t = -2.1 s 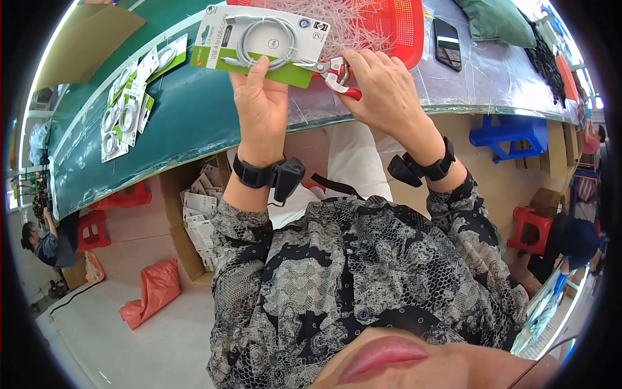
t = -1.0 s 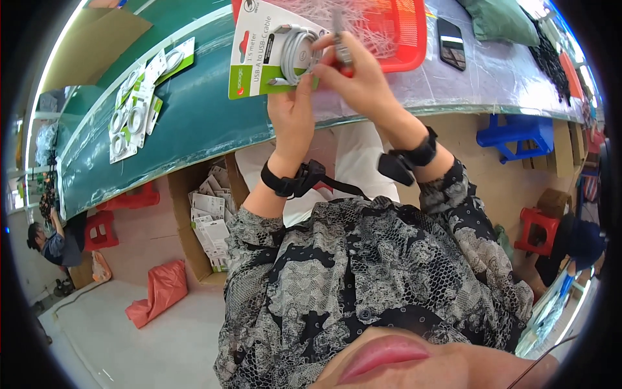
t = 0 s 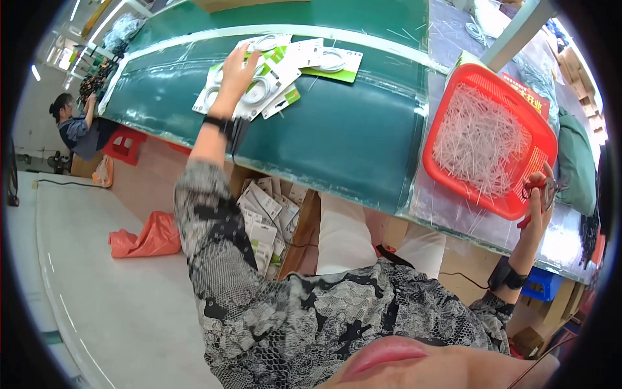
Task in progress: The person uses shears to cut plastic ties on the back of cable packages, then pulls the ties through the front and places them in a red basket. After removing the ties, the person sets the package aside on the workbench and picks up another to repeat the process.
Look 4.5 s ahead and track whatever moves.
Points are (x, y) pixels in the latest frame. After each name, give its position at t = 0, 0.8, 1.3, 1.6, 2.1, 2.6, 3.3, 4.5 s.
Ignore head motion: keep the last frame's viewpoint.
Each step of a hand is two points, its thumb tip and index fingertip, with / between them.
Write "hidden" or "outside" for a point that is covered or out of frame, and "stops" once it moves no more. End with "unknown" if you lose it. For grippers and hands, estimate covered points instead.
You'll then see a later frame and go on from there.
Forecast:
red-handled metal shears: (542, 193) (534, 200) (517, 240) (508, 227) (454, 192) (469, 186) (491, 172) (485, 191)
white and green cable package: (265, 45) (328, 59) (288, 20) (406, 42) (425, 127) (450, 144) (463, 155) (472, 158)
left hand: (257, 58)/(244, 43) (328, 80)/(329, 62) (292, 34)/(286, 28) (397, 66)/(399, 39) (420, 159)/(420, 109) (446, 185)/(446, 142) (461, 190)/(464, 157) (475, 185)/(477, 159)
right hand: (536, 188)/(544, 165) (521, 200)/(531, 175) (507, 240)/(522, 215) (497, 229)/(511, 210) (452, 205)/(468, 187) (468, 200)/(481, 189) (486, 186)/(498, 178) (483, 202)/(497, 193)

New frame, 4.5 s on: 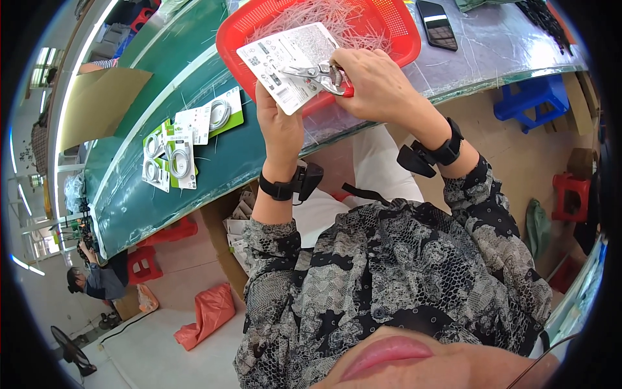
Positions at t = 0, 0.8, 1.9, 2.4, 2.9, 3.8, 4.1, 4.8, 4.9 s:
red-handled metal shears: (328, 76) (366, 47) (371, 54) (376, 59) (374, 60) (313, 66) (330, 44) outside (357, 3)
white and green cable package: (292, 66) (311, 55) (283, 71) (286, 67) (284, 73) (261, 110) (264, 118) (217, 259) (231, 254)
left hand: (290, 86)/(280, 66) (327, 81)/(318, 68) (280, 88)/(280, 63) (281, 85)/(279, 62) (294, 91)/(287, 68) (272, 128)/(263, 105) (265, 147)/(259, 123) (216, 269)/(217, 264) (220, 261)/(214, 262)
right hand: (338, 85)/(342, 64) (346, 67)/(345, 54) (393, 60)/(386, 32) (399, 65)/(391, 39) (399, 63)/(392, 45) (308, 78)/(310, 61) (299, 73)/(303, 57) (353, 12)/outside (354, 11)/outside

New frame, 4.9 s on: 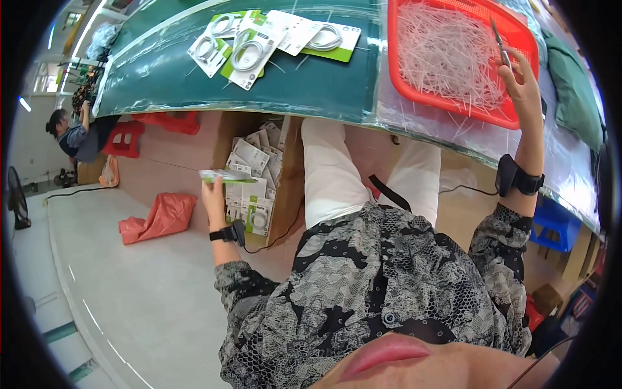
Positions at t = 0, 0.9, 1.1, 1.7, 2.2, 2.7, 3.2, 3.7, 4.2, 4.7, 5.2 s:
red-handled metal shears: (504, 56) (522, 71) (528, 88) (419, 86) (423, 87) (428, 93) (419, 92) (451, 69) (414, 58) (482, 83) (517, 68)
white and green cable package: (250, 54) (235, 41) (227, 34) (347, 43) (338, 49) (357, 59) (352, 62) (384, 59) (384, 52) (403, 49) (356, 19)
left hand: (213, 178)/(205, 175) (230, 52)/(222, 48) (231, 44)/(228, 32) (352, 57)/(357, 38) (366, 70)/(369, 48) (376, 84)/(377, 63) (364, 76)/(355, 52) (386, 78)/(383, 55) (392, 73)/(392, 52) (399, 63)/(407, 49) (361, 32)/(367, 17)
right hand: (501, 61)/(500, 48) (540, 89)/(506, 62) (519, 107)/(494, 80) (426, 115)/(443, 75) (435, 116)/(450, 72) (453, 104)/(448, 66) (439, 109)/(442, 74) (435, 73)/(447, 50) (428, 69)/(438, 53) (445, 82)/(462, 84) (499, 56)/(509, 55)

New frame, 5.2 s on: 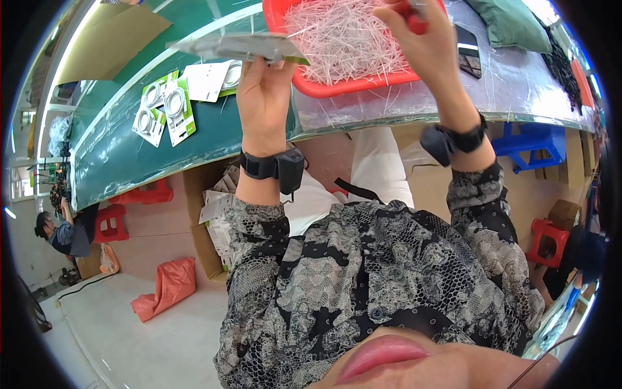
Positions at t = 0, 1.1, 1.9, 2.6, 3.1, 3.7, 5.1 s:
red-handled metal shears: (412, 12) (337, 61) (323, 65) (353, 79) (350, 84) (389, 74) (355, 61)
white and green cable package: (241, 49) (254, 76) (234, 67) (249, 76) (270, 64) (274, 63) (291, 98)
left hand: (255, 56)/(255, 40) (265, 71)/(235, 46) (262, 67)/(245, 46) (237, 61)/(253, 31) (275, 52)/(280, 20) (279, 51)/(278, 16) (299, 60)/(309, 35)
right hand: (388, 11)/(398, 4) (318, 75)/(302, 74) (305, 103)/(307, 108) (375, 93)/(371, 63) (372, 98)/(368, 70) (374, 102)/(370, 106) (334, 89)/(324, 81)

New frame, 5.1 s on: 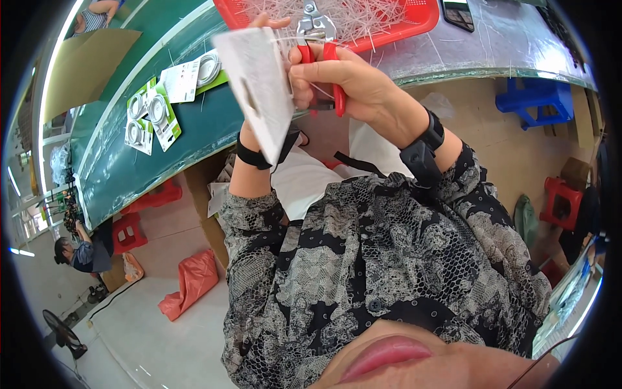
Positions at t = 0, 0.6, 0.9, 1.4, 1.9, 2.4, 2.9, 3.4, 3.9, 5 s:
red-handled metal shears: (317, 34) (329, 68) (325, 68) (328, 64) (324, 39) (332, 65) (331, 69) (362, 6) (355, 11) (326, 75)
white and green cable package: (258, 88) (222, 81) (233, 76) (250, 59) (264, 60) (246, 43) (253, 39) (195, 176) hidden hidden
white and green cable package: (161, 116) (161, 116) (161, 116) (161, 116) (161, 116) (161, 116) (161, 116) (161, 116) (158, 119) (264, 92)
left hand: (253, 47)/(266, 17) (223, 60)/(207, 23) (238, 58)/(220, 19) (280, 39)/(238, 10) (275, 42)/(259, 2) (264, 31)/(246, 1) (260, 29)/outside (193, 195)/(170, 188) (159, 132)/(147, 133) (244, 76)/(274, 46)
right hand: (299, 70)/(288, 62) (353, 85)/(347, 55) (346, 84)/(340, 56) (350, 87)/(348, 66) (342, 58)/(341, 30) (353, 76)/(346, 48) (349, 85)/(340, 61) (359, 11)/(326, 16) (352, 30)/(329, 26) (352, 89)/(342, 58)

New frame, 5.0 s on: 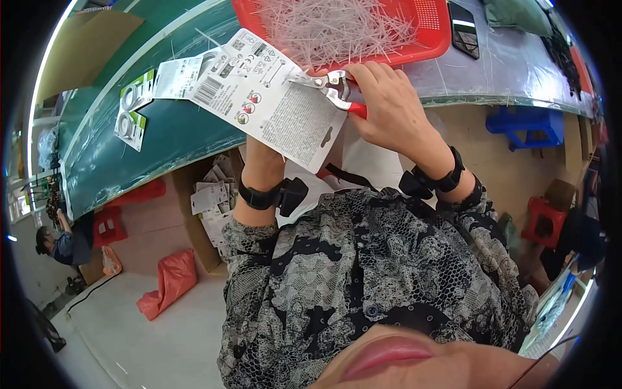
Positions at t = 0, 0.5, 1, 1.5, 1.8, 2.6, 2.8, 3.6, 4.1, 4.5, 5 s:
red-handled metal shears: (332, 88) (340, 72) (336, 69) (350, 91) (353, 91) (357, 93) (396, 75) (357, 39) (366, 46) (412, 18) (398, 11)
white and green cable package: (269, 99) (291, 86) (305, 88) (304, 75) (305, 72) (308, 70) (328, 42) (304, 41) (302, 30) (311, 26) (328, 44)
left hand: (250, 80)/(284, 52) (288, 72)/(303, 52) (304, 71)/(316, 53) (308, 60)/(320, 45) (308, 58)/(321, 41) (324, 61)/(325, 41) (308, 55)/(307, 37) (316, 66)/(296, 43) (298, 68)/(282, 43) (311, 68)/(291, 41) (319, 82)/(306, 54)
right hand: (357, 104)/(351, 72) (362, 91)/(357, 65) (365, 92)/(359, 66) (372, 106)/(363, 73) (374, 110)/(368, 82) (371, 112)/(373, 91) (379, 86)/(384, 69) (378, 65)/(384, 34) (389, 71)/(395, 44) (371, 49)/(376, 31) (348, 25)/(366, 9)

